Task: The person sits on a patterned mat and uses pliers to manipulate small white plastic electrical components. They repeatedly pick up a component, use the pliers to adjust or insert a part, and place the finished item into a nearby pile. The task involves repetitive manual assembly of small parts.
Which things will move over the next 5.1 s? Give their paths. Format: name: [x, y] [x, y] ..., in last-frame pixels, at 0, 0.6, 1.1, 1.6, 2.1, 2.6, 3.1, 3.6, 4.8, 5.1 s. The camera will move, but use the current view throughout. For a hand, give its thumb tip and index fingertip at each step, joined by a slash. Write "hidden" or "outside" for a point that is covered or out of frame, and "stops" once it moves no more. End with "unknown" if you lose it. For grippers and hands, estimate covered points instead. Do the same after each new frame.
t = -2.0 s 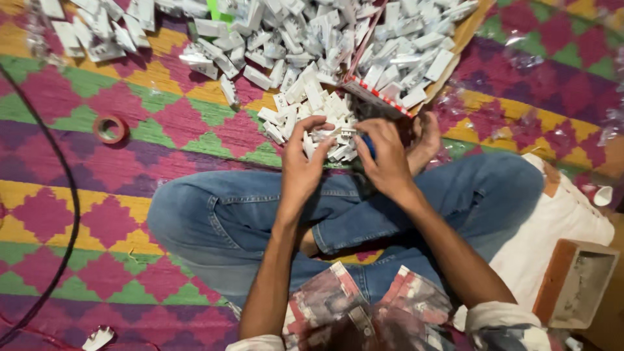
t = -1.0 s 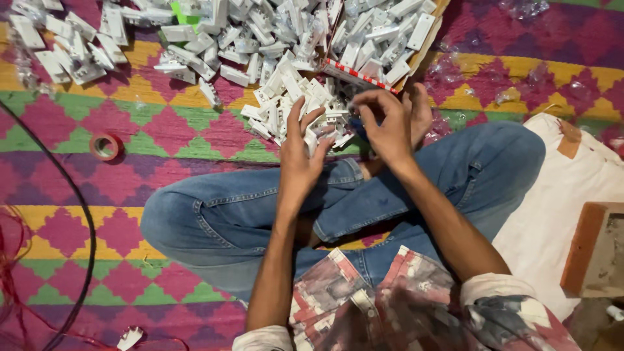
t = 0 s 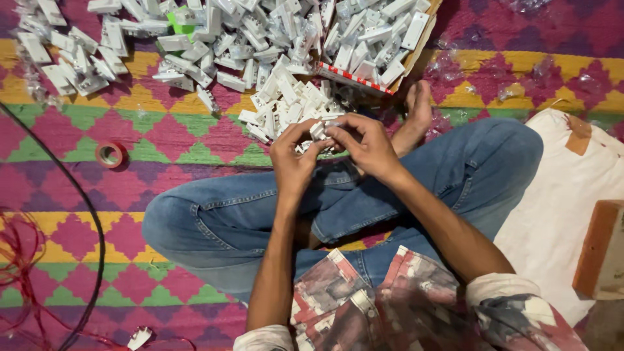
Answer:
blue-handled pliers: [366, 124] [366, 124] [366, 124] [366, 124] [366, 124] [366, 124] [356, 124] hidden [381, 122] [379, 128]
white plastic switch: [320, 131] [305, 124] [287, 127] [278, 128] [279, 129] [276, 123] [261, 104] hidden hidden hidden
white plastic switch: hidden hidden hidden hidden hidden hidden hidden hidden [180, 70] [230, 89]
clear plastic wrapper: [329, 127] [330, 126] [369, 101] [471, 74] [471, 62] hidden hidden hidden hidden hidden
left hand: [322, 142]/[316, 124] [297, 125]/[310, 110] [301, 121]/[305, 118] [290, 118]/[294, 117] [292, 118]/[293, 118] [287, 118]/[273, 109] [258, 118]/[263, 108] [258, 117]/[261, 114] [223, 94]/[194, 79] [249, 93]/[231, 77]
right hand: [332, 132]/[330, 131] [335, 131]/[328, 131] [368, 103]/[362, 107] [473, 66]/[459, 80] [460, 66]/[472, 68] [418, 81]/[418, 70] [353, 130]/[363, 111] [353, 134]/[366, 115] [376, 125]/[373, 96] [374, 134]/[368, 96]

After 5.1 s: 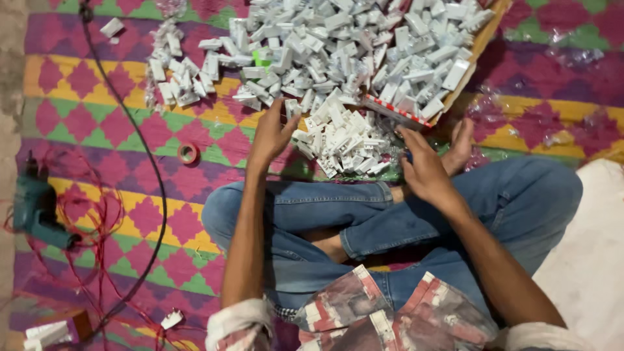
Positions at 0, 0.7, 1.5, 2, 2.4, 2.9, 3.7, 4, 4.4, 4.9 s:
blue-handled pliers: [407, 151] [377, 161] [378, 155] [379, 159] [390, 151] [389, 140] [403, 127] [398, 138] [393, 149] [377, 167]
white plastic switch: [284, 113] [322, 131] [330, 134] [337, 134] [329, 130] [333, 130] [341, 137] [342, 134] [346, 137] [350, 149]
left hand: [299, 117]/[287, 103] [342, 127]/[336, 115] [347, 133]/[332, 128] [352, 133]/[335, 133] [338, 123]/[338, 126] [329, 122]/[340, 124] [342, 131]/[346, 128] [343, 131]/[348, 130] [348, 133]/[350, 130] [353, 137]/[352, 145]
right hand: [406, 161]/[402, 125] [389, 172]/[378, 131] [386, 170]/[379, 131] [384, 169]/[381, 149] [374, 151]/[374, 158] [390, 169]/[384, 128] [394, 150]/[394, 117] [385, 165]/[384, 149] [371, 150]/[369, 146] [370, 170]/[366, 150]

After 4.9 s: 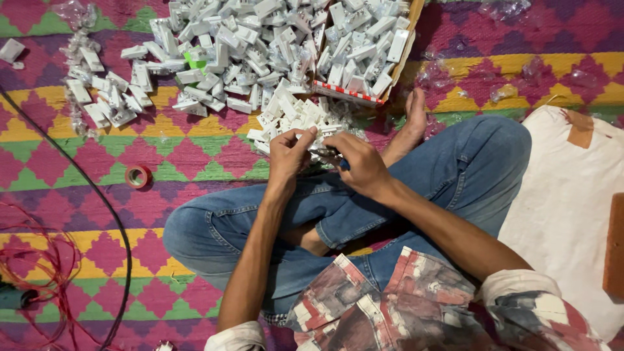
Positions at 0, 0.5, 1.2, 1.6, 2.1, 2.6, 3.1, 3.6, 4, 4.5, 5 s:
blue-handled pliers: [337, 159] [334, 158] [334, 153] [347, 136] [349, 134] [368, 122] [353, 133] [352, 132] [387, 111] [431, 90] [399, 102]
white plastic switch: [311, 142] [315, 145] [317, 159] [318, 158] [315, 150] [308, 151] [311, 153] [320, 151] [322, 152] [321, 146] [318, 140]
clear plastic wrapper: hidden hidden hidden hidden hidden hidden hidden [337, 135] [376, 105] [411, 87] hidden
left hand: [312, 130]/[313, 138] [314, 130]/[322, 142] [315, 137]/[323, 148] [316, 134]/[325, 148] [319, 135]/[319, 151] [313, 133]/[314, 148] [317, 135]/[321, 146] [336, 152]/[330, 148] [339, 161]/[340, 141] [335, 154]/[336, 131] [330, 149]/[325, 122]
right hand: [335, 161]/[327, 142] [332, 161]/[329, 139] [324, 156]/[322, 155] [334, 140]/[332, 150] [335, 136]/[329, 133] [352, 121]/[355, 110] [331, 146]/[330, 120] [336, 139]/[339, 130] [372, 104]/[377, 97] [404, 89]/[413, 71] [376, 98]/[382, 83]

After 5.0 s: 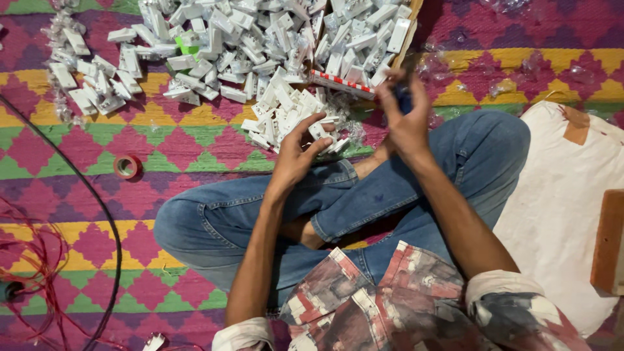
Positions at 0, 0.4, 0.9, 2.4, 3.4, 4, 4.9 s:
blue-handled pliers: [404, 94] [347, 132] [343, 137] [354, 121] [375, 112] [444, 93] [477, 78]
white plastic switch: [318, 132] [314, 130] [316, 130] [326, 131] [328, 140] [326, 141] [321, 138]
left hand: [330, 141]/[325, 114] [323, 142]/[315, 107] [319, 135]/[318, 112] [328, 138]/[330, 118] [326, 143]/[333, 122] [325, 144]/[331, 127] [323, 142]/[326, 126]
right hand: [380, 88]/[386, 73] [327, 149]/[326, 127] [335, 143]/[329, 120] [344, 127]/[349, 114] [362, 109]/[365, 104] [440, 75]/[437, 85] [474, 75]/[481, 63]

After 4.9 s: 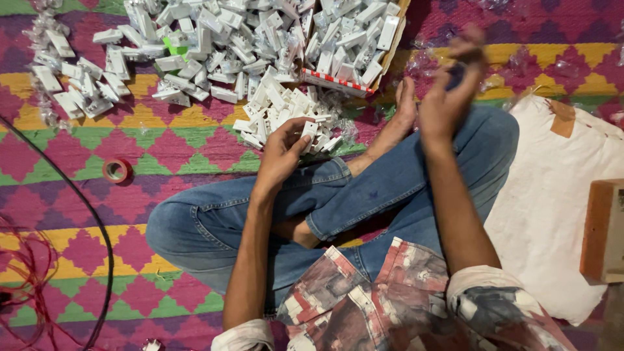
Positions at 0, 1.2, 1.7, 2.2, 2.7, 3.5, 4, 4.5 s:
blue-handled pliers: [455, 73] hidden [364, 105] [371, 100] [371, 99] [372, 119] [356, 124] [352, 130]
white plastic switch: [308, 135] [286, 125] [291, 128] [290, 126] [281, 121] hidden hidden hidden
white plastic switch: hidden hidden hidden hidden hidden hidden [209, 36] [294, 124]
left hand: [310, 138]/[312, 123] [286, 124]/[286, 112] [289, 126]/[292, 114] [295, 125]/[287, 113] [290, 120]/[273, 108] [226, 73]/[219, 37] [220, 44]/[217, 34] [296, 135]/[297, 125]
right hand: [452, 70]/[458, 58] [455, 3]/[466, 5] [352, 109]/[354, 93] [353, 100]/[354, 91] [358, 105]/[357, 89] [363, 128]/[358, 110] [360, 144]/[349, 112] [362, 151]/[336, 103]

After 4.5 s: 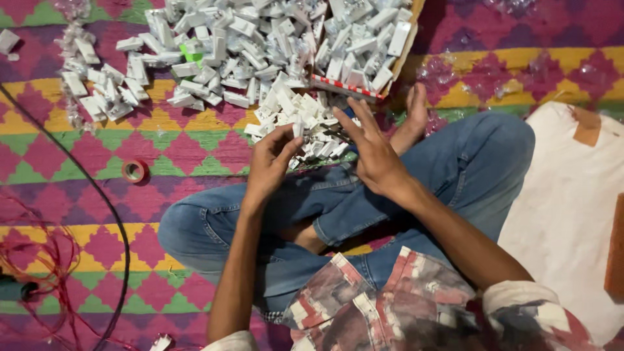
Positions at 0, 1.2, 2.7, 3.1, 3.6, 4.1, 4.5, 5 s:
blue-handled pliers: [355, 137] [336, 161] [341, 146] [358, 136] [343, 144] [342, 146] [344, 148] [341, 137]
white plastic switch: [297, 131] [305, 143] [318, 151] [310, 162] [317, 147] [322, 150] stops
left hand: [300, 141]/[301, 131] [307, 151]/[305, 140] [319, 156]/[323, 150] [312, 159]/[308, 177] [312, 156]/[315, 143] [309, 163]/[319, 141] stops
right hand: [366, 158]/[337, 110] [344, 173]/[333, 151] [331, 148]/[333, 137] [351, 134]/[350, 121] [327, 152]/[329, 142] [330, 153]/[330, 140] [334, 150]/[335, 139] [332, 145]/[327, 143]

